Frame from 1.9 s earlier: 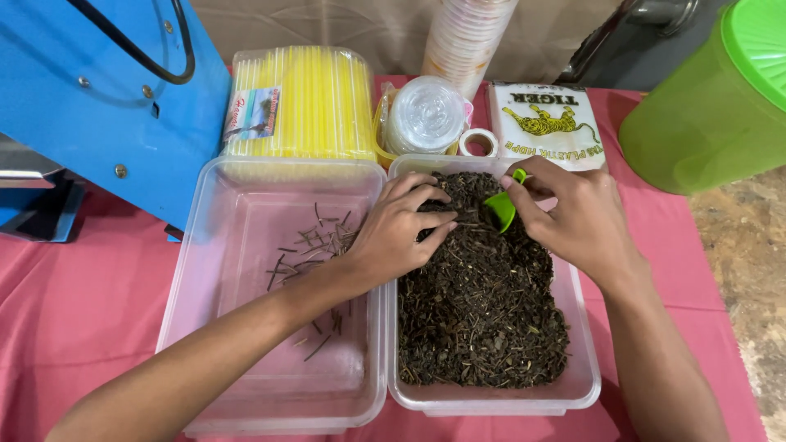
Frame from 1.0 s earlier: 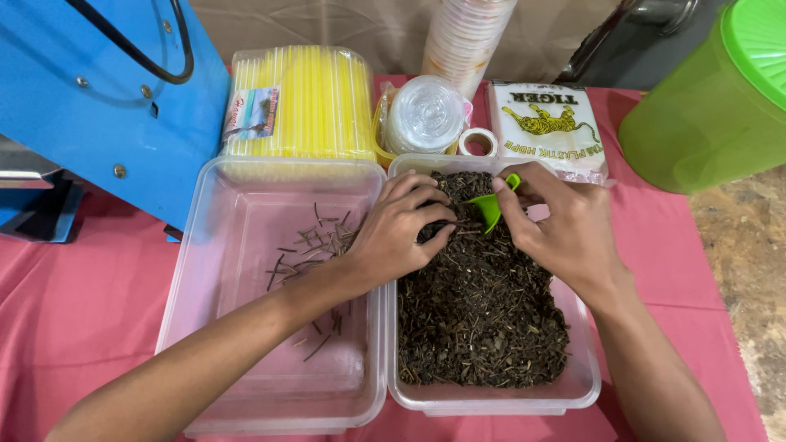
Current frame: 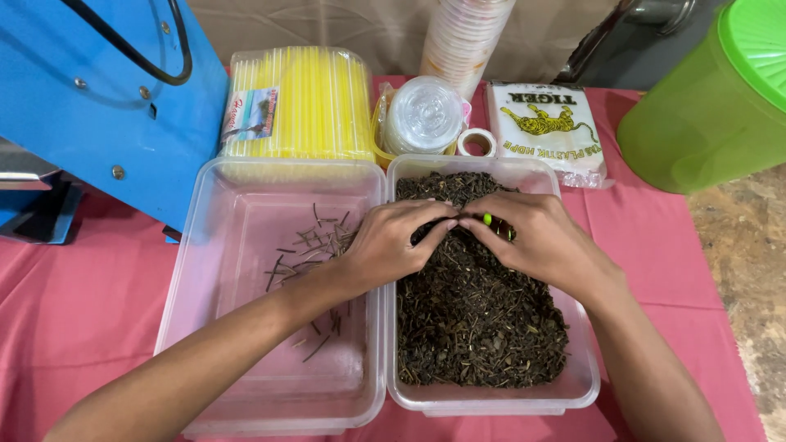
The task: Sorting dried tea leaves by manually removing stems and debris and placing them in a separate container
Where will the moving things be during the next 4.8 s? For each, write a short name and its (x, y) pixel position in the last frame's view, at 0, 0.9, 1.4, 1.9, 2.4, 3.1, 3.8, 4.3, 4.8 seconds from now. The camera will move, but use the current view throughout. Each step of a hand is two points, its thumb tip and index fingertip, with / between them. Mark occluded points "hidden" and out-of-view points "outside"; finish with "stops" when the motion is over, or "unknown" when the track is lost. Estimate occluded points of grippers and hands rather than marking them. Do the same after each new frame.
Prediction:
green plastic scoop: (494, 225) (487, 231) (498, 223) (531, 224) (550, 286) (548, 299) (520, 275) (507, 238) (497, 212)
left hand: (446, 223)/(457, 214) (449, 219)/(457, 212) (449, 223)/(455, 216) (454, 223)/(456, 212) (454, 226)/(457, 213) (454, 226)/(456, 214) (444, 223)/(458, 213) (447, 223)/(457, 212) (443, 210)/(448, 200)
right hand: (469, 228)/(462, 213) (466, 218)/(456, 205) (475, 226)/(459, 199) (525, 194)/(533, 192) (513, 256)/(513, 259) (539, 298)/(534, 300) (509, 270)/(494, 266) (503, 227)/(494, 222) (502, 191)/(498, 194)

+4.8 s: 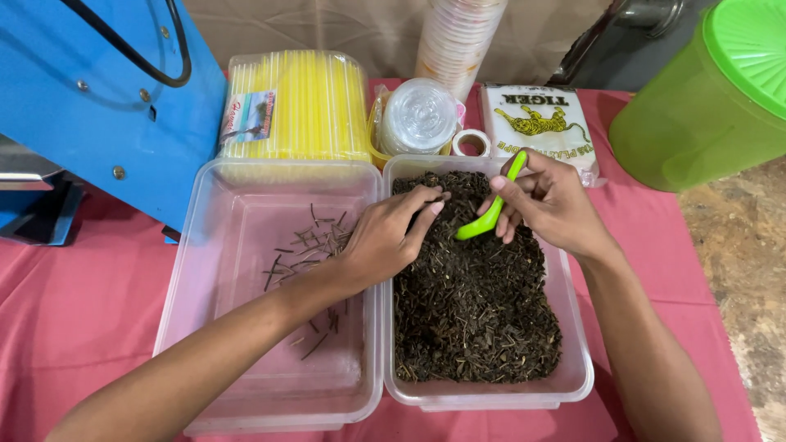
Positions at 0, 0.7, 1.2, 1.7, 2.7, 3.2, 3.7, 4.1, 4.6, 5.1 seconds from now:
green plastic scoop: (490, 209) (500, 206) (518, 309) (484, 287) (502, 213) (491, 189) (476, 185) (465, 232) (484, 195) (513, 184)
left hand: (437, 207)/(442, 198) (448, 219)/(454, 210) (439, 210)/(447, 190) (442, 204)/(448, 204) (435, 203)/(437, 199) (436, 201)/(441, 201) (439, 208)/(443, 205) (439, 206)/(442, 201) (436, 211)/(439, 201) (438, 214)/(445, 205)
right hand: (494, 188)/(491, 191) (505, 173)/(493, 168) (503, 314)/(513, 316) (474, 289)/(467, 292) (500, 201)/(488, 176) (497, 191)/(486, 181) (489, 200)/(470, 190) (482, 244)/(457, 242) (508, 201)/(492, 194) (522, 178)/(518, 172)

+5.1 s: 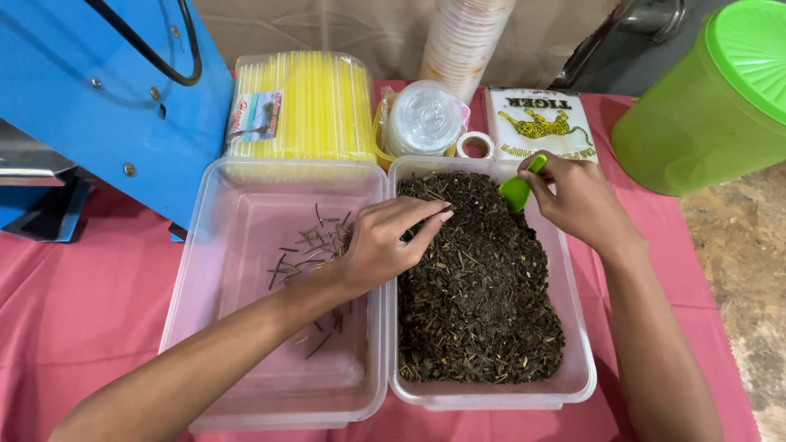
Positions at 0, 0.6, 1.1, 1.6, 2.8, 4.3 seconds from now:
green plastic scoop: (519, 185) (498, 175) stops
small bunch of dried tea stems: (438, 199) (429, 192) (412, 173) (417, 175) (445, 203) (435, 187)
left hand: (445, 214)/(452, 206) (426, 198)/(431, 189) (414, 179)/(422, 178) (422, 180)/(427, 179) (434, 211)/(442, 201) (430, 190)/(436, 184)
right hand: (527, 180)/(523, 175) (516, 176)/(525, 145) (443, 210)/(442, 184) (452, 189)/(442, 178) (462, 204)/(461, 193) (454, 191)/(452, 185)

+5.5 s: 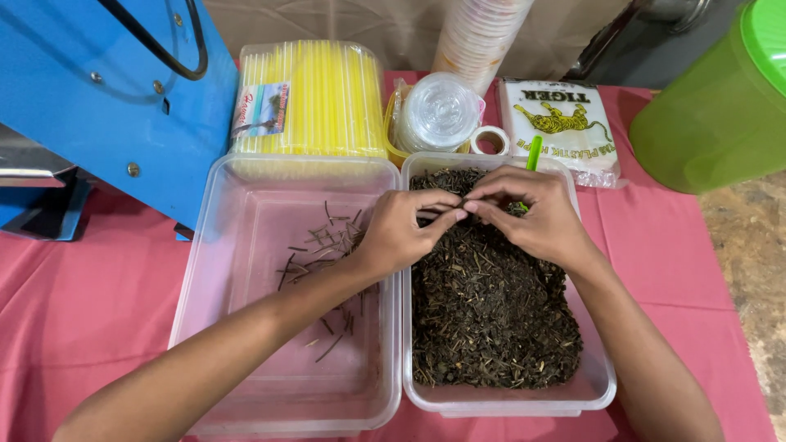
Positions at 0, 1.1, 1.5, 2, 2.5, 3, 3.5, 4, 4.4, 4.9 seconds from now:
left hand: (456, 211)/(467, 200) (458, 208)/(467, 203) (455, 213)/(468, 204) (454, 217)/(464, 202) (456, 214)/(469, 203) (457, 217)/(468, 205) (461, 221)/(466, 208) (461, 221)/(467, 209) (458, 221)/(468, 214) (459, 223)/(467, 216)

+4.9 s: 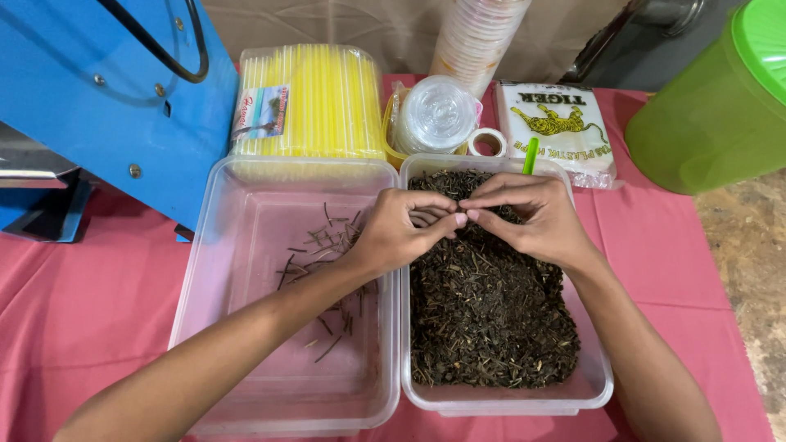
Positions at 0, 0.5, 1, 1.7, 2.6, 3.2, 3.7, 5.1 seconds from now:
small bunch of dried tea stems: (459, 211) (457, 208) (449, 188) (446, 187) (446, 186) (446, 187) (452, 195) (458, 210)
left hand: (457, 224)/(465, 217) (457, 218)/(465, 210) (446, 195)/(446, 186) (449, 193)/(446, 186) (448, 193)/(448, 187) (449, 196)/(449, 189) (448, 207)/(449, 194) (451, 218)/(461, 211)
right hand: (475, 216)/(465, 205) (472, 213)/(461, 200) (467, 224)/(456, 207) (503, 195)/(493, 175) (495, 190)/(481, 169) (487, 200)/(476, 191) (492, 202)/(483, 198) (470, 215)/(460, 197)

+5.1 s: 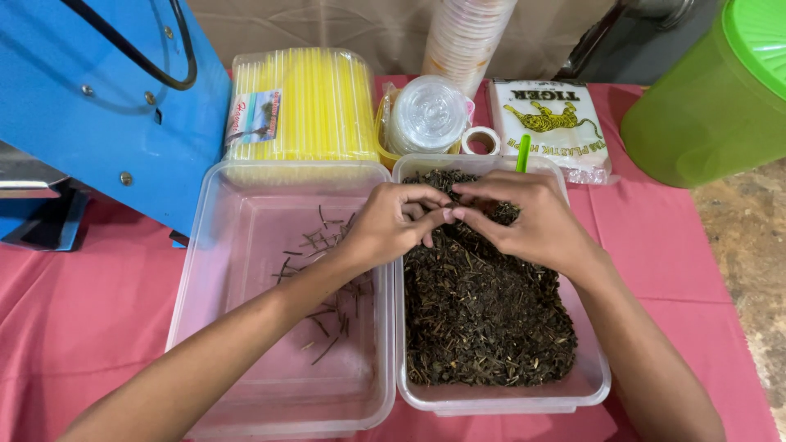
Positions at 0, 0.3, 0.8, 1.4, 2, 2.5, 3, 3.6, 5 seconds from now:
small bunch of dried tea stems: (450, 209) (451, 210) (440, 207) (332, 219) hidden hidden hidden hidden hidden
left hand: (443, 217)/(454, 209) (443, 220)/(454, 208) (433, 214)/(441, 203) (321, 226)/(332, 220) (399, 222)/(407, 208) (417, 211)/(415, 208) (424, 199)/(428, 200) (440, 194)/(450, 184) (444, 208)/(450, 199)
right hand: (461, 213)/(451, 196) (463, 209)/(451, 202) (453, 214)/(443, 203) (361, 230)/(335, 225) (441, 196)/(435, 181) (485, 203)/(472, 196) (478, 215)/(472, 193) (479, 231)/(466, 216) (478, 215)/(470, 209)

